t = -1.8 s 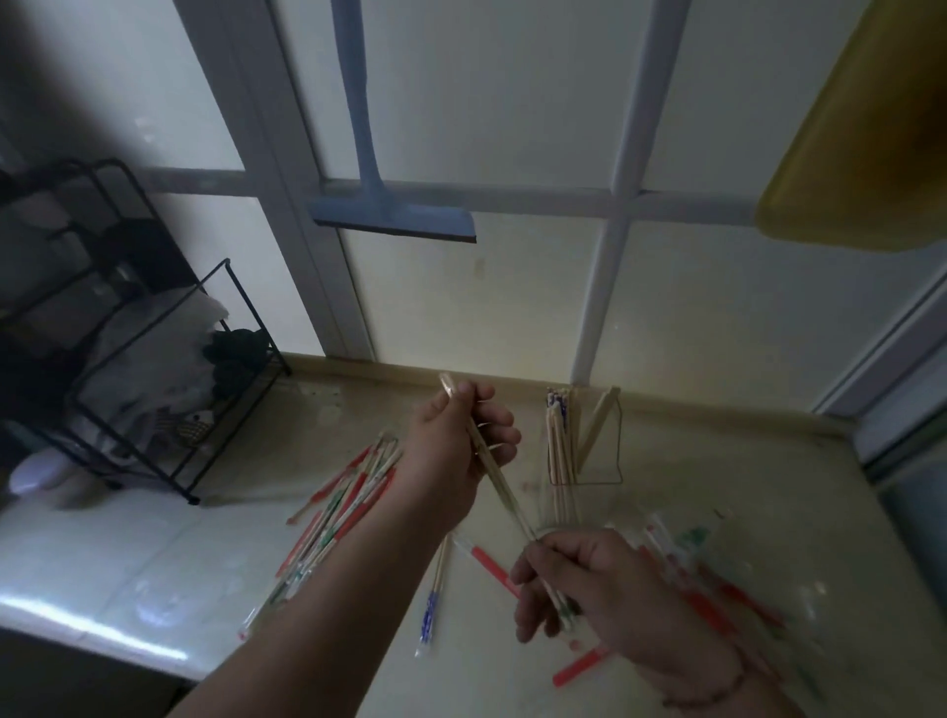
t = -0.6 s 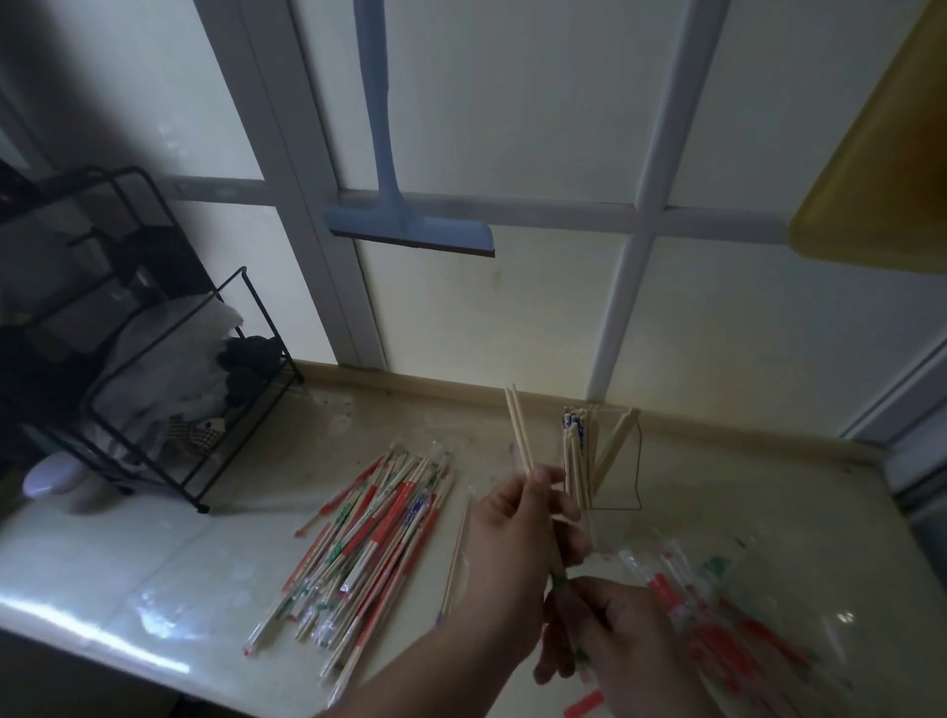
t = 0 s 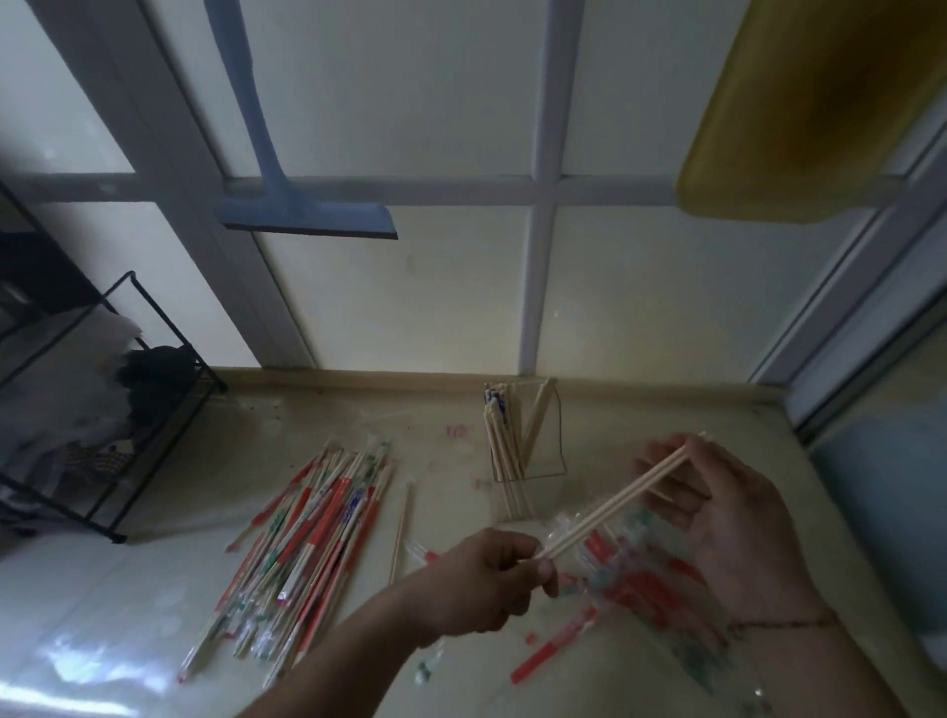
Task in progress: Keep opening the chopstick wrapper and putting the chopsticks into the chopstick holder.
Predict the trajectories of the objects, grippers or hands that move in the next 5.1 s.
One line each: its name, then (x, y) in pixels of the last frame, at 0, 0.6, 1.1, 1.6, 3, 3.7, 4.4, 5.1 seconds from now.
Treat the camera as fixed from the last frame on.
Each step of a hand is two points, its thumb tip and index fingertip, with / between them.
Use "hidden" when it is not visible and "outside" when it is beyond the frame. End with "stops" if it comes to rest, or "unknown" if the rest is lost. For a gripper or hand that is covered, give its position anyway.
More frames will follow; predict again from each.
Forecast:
plain wooden chopstick pair: (610, 505) (697, 552) (772, 554) (649, 507) (527, 421) hidden hidden hidden
clear wrapper with green print: (488, 600) (566, 593) (526, 593) hidden hidden hidden hidden hidden
flat wooden chopstick pair: hidden hidden hidden hidden hidden hidden (356, 487) (397, 501)
red and clear chopstick wrapper: hidden hidden hidden hidden hidden hidden (352, 482) (396, 499)
left hand: (555, 557)/(551, 589) (614, 581)/(613, 603) (537, 557)/(516, 584) (654, 496)/(680, 514) (438, 419)/(447, 407) (329, 521)/(331, 513) (314, 457)/(333, 456) (351, 445)/(370, 445)
right hand: (691, 442)/(659, 447) (654, 567)/(677, 591) (730, 541)/(749, 571) unknown

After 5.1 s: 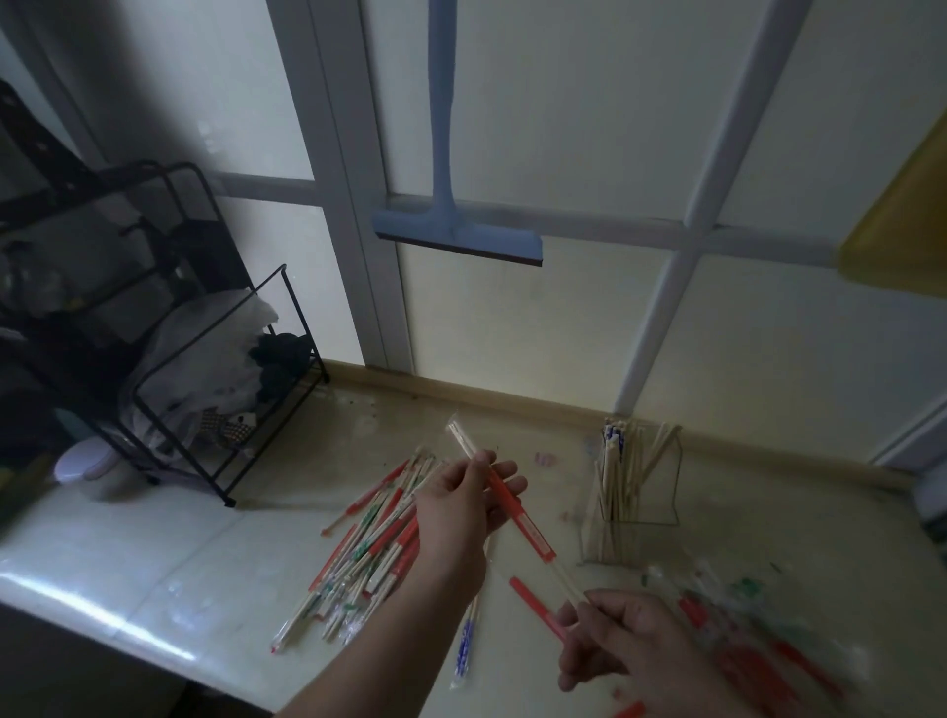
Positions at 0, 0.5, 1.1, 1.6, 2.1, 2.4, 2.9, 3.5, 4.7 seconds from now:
flat wooden chopstick pair: (522, 521) (535, 522) (538, 526) (542, 533) (543, 545) (562, 603) (604, 573) (873, 516) (699, 510)
red and clear chopstick wrapper: (521, 518) (531, 513) (533, 517) (536, 521) (545, 555) (536, 616) (560, 592) (574, 593) hidden
left hand: (483, 457)/(498, 461) (500, 450)/(512, 454) (497, 448)/(510, 454) (497, 443)/(513, 447) (538, 480)/(555, 488) (611, 560)/(617, 583) (637, 561)/(641, 582) (560, 592)/(558, 619) (718, 497)/(702, 502)
right hand: (571, 606)/(559, 628) (567, 598)/(552, 623) (575, 600)/(562, 627) (575, 612)/(564, 641) (561, 648)/(550, 656) (652, 499)/(619, 505) (673, 527)/(638, 532) outside (734, 461)/(748, 408)

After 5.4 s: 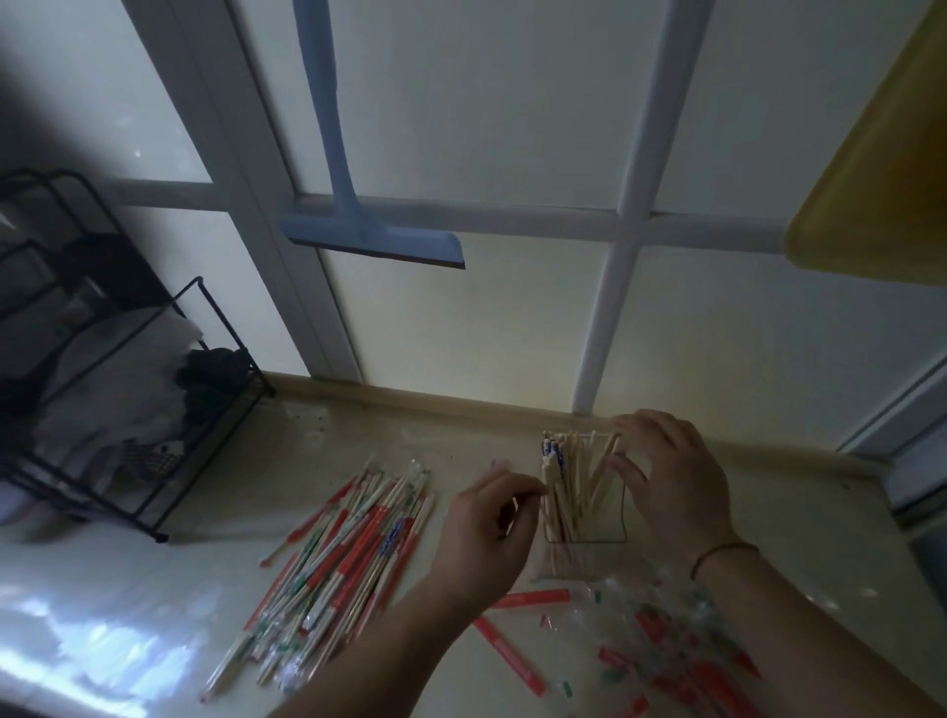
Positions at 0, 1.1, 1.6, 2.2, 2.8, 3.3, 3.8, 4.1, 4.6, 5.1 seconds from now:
flat wooden chopstick pair: (595, 481) (608, 535) stops
flat wooden chopstick pair: hidden (396, 566) (399, 605) (381, 647) (454, 598) (462, 582) (483, 610) (482, 589) (565, 668) (742, 709)
red and clear chopstick wrapper: hidden (407, 547) (411, 581) (394, 618) (456, 570) (461, 556) (473, 570) (463, 546) (396, 500) (413, 547)
left hand: (531, 494)/(548, 490) (387, 573)/(375, 577) (384, 632)/(368, 625) (375, 620)/(380, 636) (394, 467)/(423, 467) (410, 472)/(437, 471) (439, 494)/(463, 498) (428, 483)/(451, 487) (345, 449)/(362, 446) (349, 494)/(363, 492)
right hand: (615, 461)/(620, 429) (591, 546)/(620, 506) (611, 567)/(619, 530) (468, 653)/(460, 635) (494, 690)/outside (505, 665)/(485, 688) (491, 642)/(479, 661) (508, 624)/(494, 652) outside outside

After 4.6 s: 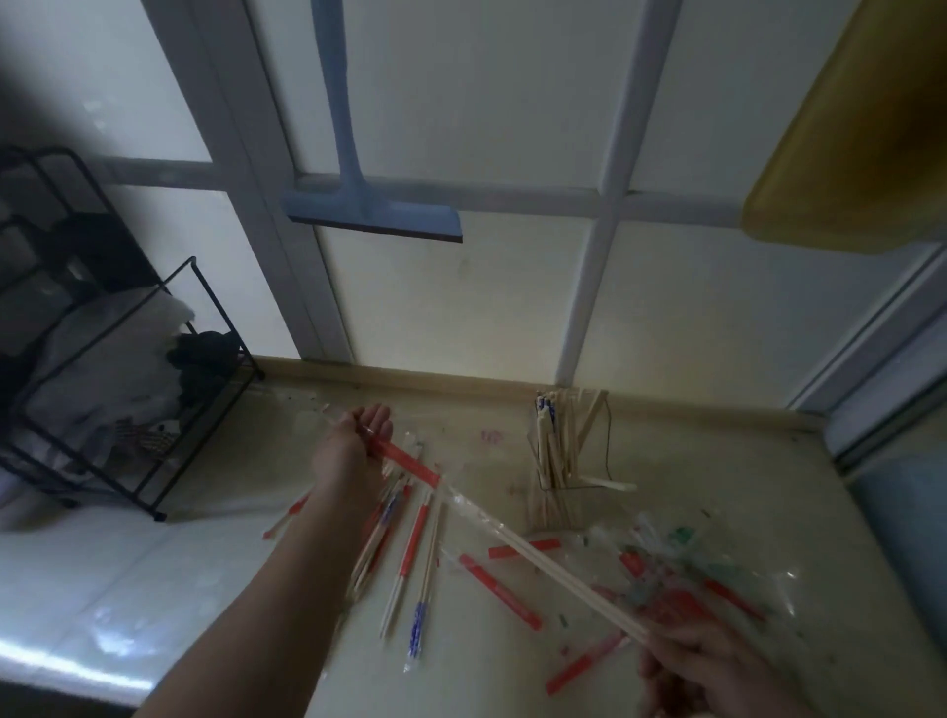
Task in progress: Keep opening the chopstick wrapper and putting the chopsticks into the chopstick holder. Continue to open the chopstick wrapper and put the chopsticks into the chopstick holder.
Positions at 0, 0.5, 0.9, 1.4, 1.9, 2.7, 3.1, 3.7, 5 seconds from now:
flat wooden chopstick pair: (595, 483) (595, 483) (595, 483) (595, 483) (586, 466) (572, 440) hidden hidden hidden
flat wooden chopstick pair: (570, 580) (716, 615) (619, 528) (639, 523) (775, 444) (608, 428) hidden hidden hidden
red and clear chopstick wrapper: (402, 460) (415, 509) (475, 547) (489, 528) stops
chopstick pair with blue patterned ends: (428, 574) (428, 574) (428, 574) (428, 574) (428, 574) (428, 574) (428, 574) (426, 567) (494, 521)
clear plastic chopstick wrapper: (428, 574) (428, 574) (428, 574) (428, 574) (428, 574) (428, 574) (428, 574) (427, 568) (494, 522)
left hand: (352, 414)/(369, 411) (353, 462)/(367, 458) (428, 482)/(382, 485) (641, 540)/(644, 546) (646, 489)/(636, 465) (595, 394)/(596, 373) (418, 454)/(419, 450) (397, 554)/(386, 562) (451, 444)/(461, 446)
right hand: (632, 669)/(636, 679) (825, 697)/(777, 716) (706, 659)/(671, 644) (705, 521)/(688, 472) (836, 405)/(803, 405) (598, 401)/(599, 389) (613, 417)/(607, 411) (405, 605)/(431, 603) (540, 609)/(532, 630)

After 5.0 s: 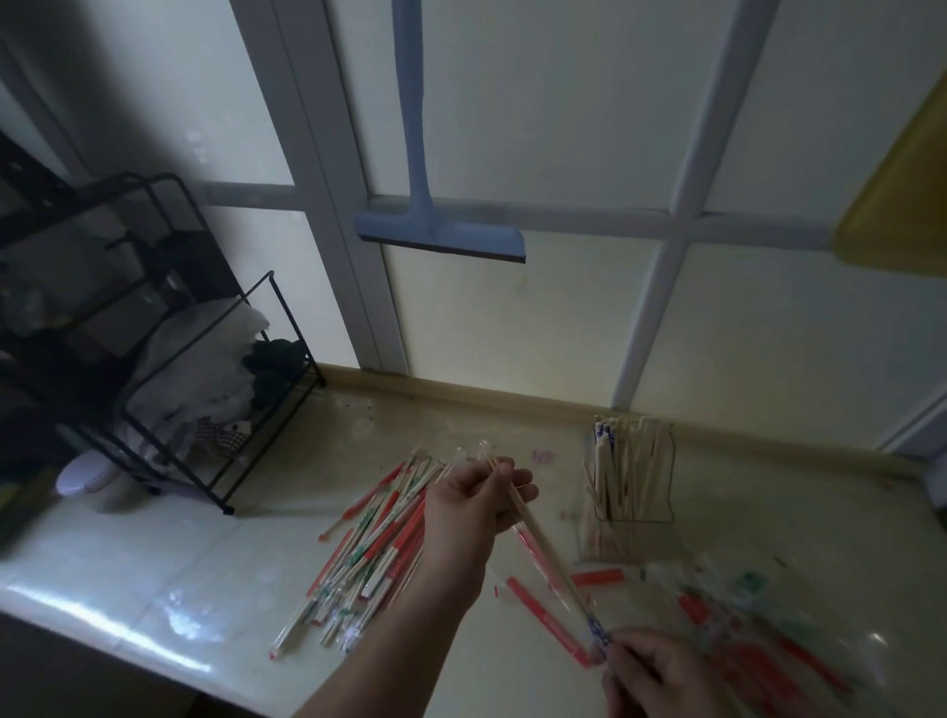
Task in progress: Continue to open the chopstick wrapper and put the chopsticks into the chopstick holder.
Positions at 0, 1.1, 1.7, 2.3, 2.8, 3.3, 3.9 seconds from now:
chopstick pair with blue patterned ends: (547, 551) (610, 634) (817, 561) (714, 529) (714, 470) (659, 452) (616, 471)
clear plastic chopstick wrapper: (547, 551) (582, 655) (641, 586) hidden hidden hidden hidden
left hand: (507, 467)/(517, 469) (644, 597)/(657, 619) (595, 602)/(599, 615) (710, 524)/(717, 528) (700, 466)/(686, 479) (571, 439)/(577, 446) (441, 533)/(430, 508)
right hand: (594, 650)/(585, 672) (683, 551)/(665, 556) outside/(922, 537) (835, 551)/(823, 547) (709, 426)/(714, 411) (649, 412)/(658, 431) (628, 435)/(635, 424)

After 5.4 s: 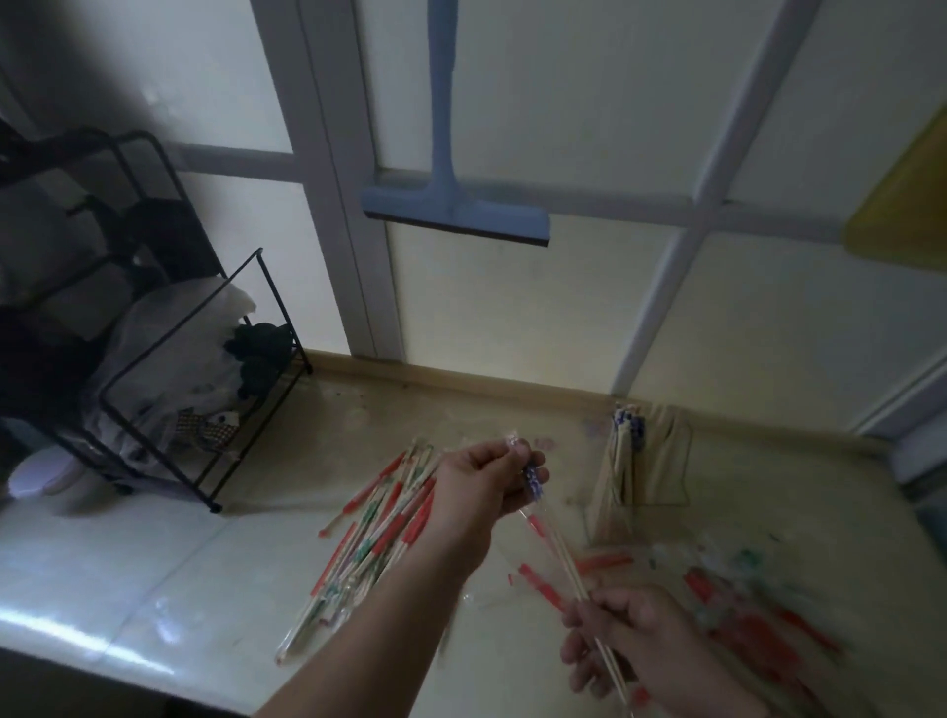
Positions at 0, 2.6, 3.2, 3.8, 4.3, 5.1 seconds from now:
chopstick pair with blue patterned ends: (573, 570) (762, 612) (713, 533) (722, 401) (654, 453) hidden
clear plastic chopstick wrapper: (570, 563) (513, 518) (571, 531) stops
left hand: (525, 450)/(536, 456) (512, 486)/(471, 482) (722, 539)/(727, 569) (676, 411)/(673, 398) (554, 422)/(566, 403) (469, 551)/(460, 563)
right hand: (572, 607)/(570, 633) outside (791, 534)/(750, 491) (714, 362)/(707, 339) (665, 428)/(659, 394) (600, 495)/(588, 491)

